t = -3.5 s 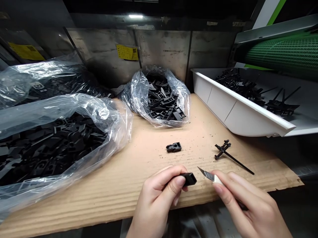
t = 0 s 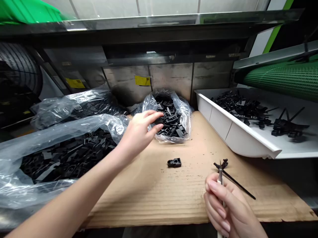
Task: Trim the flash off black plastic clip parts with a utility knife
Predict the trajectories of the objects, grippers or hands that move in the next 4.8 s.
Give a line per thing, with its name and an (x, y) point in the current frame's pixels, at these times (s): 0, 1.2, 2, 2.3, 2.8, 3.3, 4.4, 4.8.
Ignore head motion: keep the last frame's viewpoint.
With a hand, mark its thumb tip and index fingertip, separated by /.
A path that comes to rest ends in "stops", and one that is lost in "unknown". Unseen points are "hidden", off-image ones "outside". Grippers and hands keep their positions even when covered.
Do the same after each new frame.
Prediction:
white-handled utility knife: (221, 192) (197, 206) (193, 196) (197, 193) (203, 188) (202, 199) (193, 206) (196, 206)
black plastic clip with rounded end: (174, 163) (180, 195) (180, 197) (180, 187) (182, 201) (176, 192) (179, 197) (181, 201)
left hand: (163, 128)/(167, 122) (182, 202)/(189, 191) (181, 204)/(189, 194) (179, 193)/(185, 186) (187, 208)/(190, 202) (180, 197)/(180, 184) (181, 200)/(189, 195) (177, 201)/(188, 198)
right hand: (207, 179)/(207, 191) (203, 208)/(193, 205) (196, 199)/(194, 211) (192, 216)/outside (189, 185)/(191, 195) (205, 209)/(195, 202) (199, 212)/(198, 230) unknown

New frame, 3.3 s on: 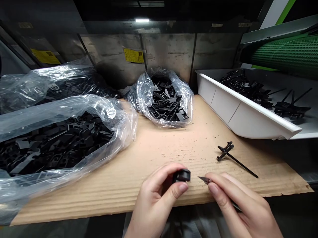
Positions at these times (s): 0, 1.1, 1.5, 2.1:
white-handled utility knife: (209, 181) (200, 188) (202, 188) (206, 187)
black plastic clip with rounded end: (182, 176) (186, 181) (187, 185) (193, 190)
left hand: (186, 180)/(186, 168) (186, 183)/(198, 179) (182, 184)/(195, 182) (180, 190)/(197, 187)
right hand: (212, 190)/(202, 184) (207, 193)/(205, 209) unknown

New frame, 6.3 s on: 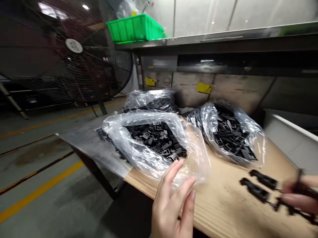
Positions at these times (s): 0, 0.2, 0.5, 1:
white-handled utility knife: hidden (285, 203) (265, 187) outside
black plastic sprue with branches: hidden (263, 213) (254, 203) (261, 203)
black plastic clip with rounded end: hidden (235, 199) (238, 208) (231, 202)
black plastic clip with rounded end: hidden (243, 189) (231, 187) (229, 180)
flat black plastic clip with square slot: hidden outside (285, 221) (281, 223)
left hand: (193, 197)/(200, 182) (237, 235)/(237, 212) (245, 220)/(242, 203) (228, 209)/(233, 194)

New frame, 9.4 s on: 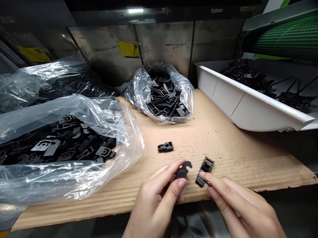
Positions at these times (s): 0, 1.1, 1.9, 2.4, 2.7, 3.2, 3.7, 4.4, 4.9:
white-handled utility knife: (209, 184) (222, 185) hidden hidden hidden (220, 180) (228, 188) (199, 184) (182, 223)
black plastic clip with rounded end: (183, 171) (191, 189) (186, 198) (185, 184) (184, 177) (190, 184) (189, 185) (189, 184) (186, 172)
left hand: (182, 180)/(188, 161) (187, 182)/(197, 194) (185, 182)/(199, 192) unknown
right hand: (215, 194)/(202, 176) (217, 191)/(203, 187) unknown

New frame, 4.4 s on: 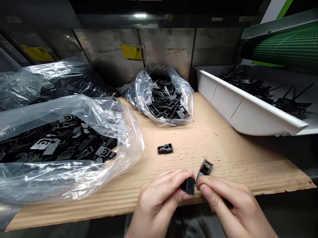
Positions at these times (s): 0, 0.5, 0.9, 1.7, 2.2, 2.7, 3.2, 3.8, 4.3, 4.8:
white-handled utility knife: (198, 186) (181, 225) (197, 179) (217, 161) (221, 166) (222, 185) (202, 184) (202, 179) (210, 207) (213, 185)
black plastic clip with rounded end: (188, 186) (186, 174) (187, 182) (157, 173) hidden hidden hidden hidden hidden hidden
black plastic clip with rounded end: (165, 149) (165, 149) (165, 149) (165, 149) (167, 149) (194, 176) (193, 180) (195, 184) (192, 177) (185, 174)
flat black plastic clip with square slot: (204, 172) (204, 172) (204, 172) (203, 167) (207, 153) stops
left hand: (184, 189)/(196, 173) (181, 184)/(193, 165) (182, 188)/(195, 173) (153, 187)/(166, 181) (149, 151)/(157, 146) (192, 183)/(196, 169) (190, 182)/(202, 178) (190, 186)/(202, 175) (189, 182)/(197, 170) (186, 177)/(184, 165)
right hand: (202, 190)/(193, 197) (195, 207)/(200, 235) (201, 181)/(201, 199) (209, 161)/(206, 149) (212, 164)/(204, 152) (218, 196)/(202, 179) (208, 184)/(200, 182) (209, 180)/(208, 196) (210, 200)/(212, 222) (217, 191)/(210, 188)

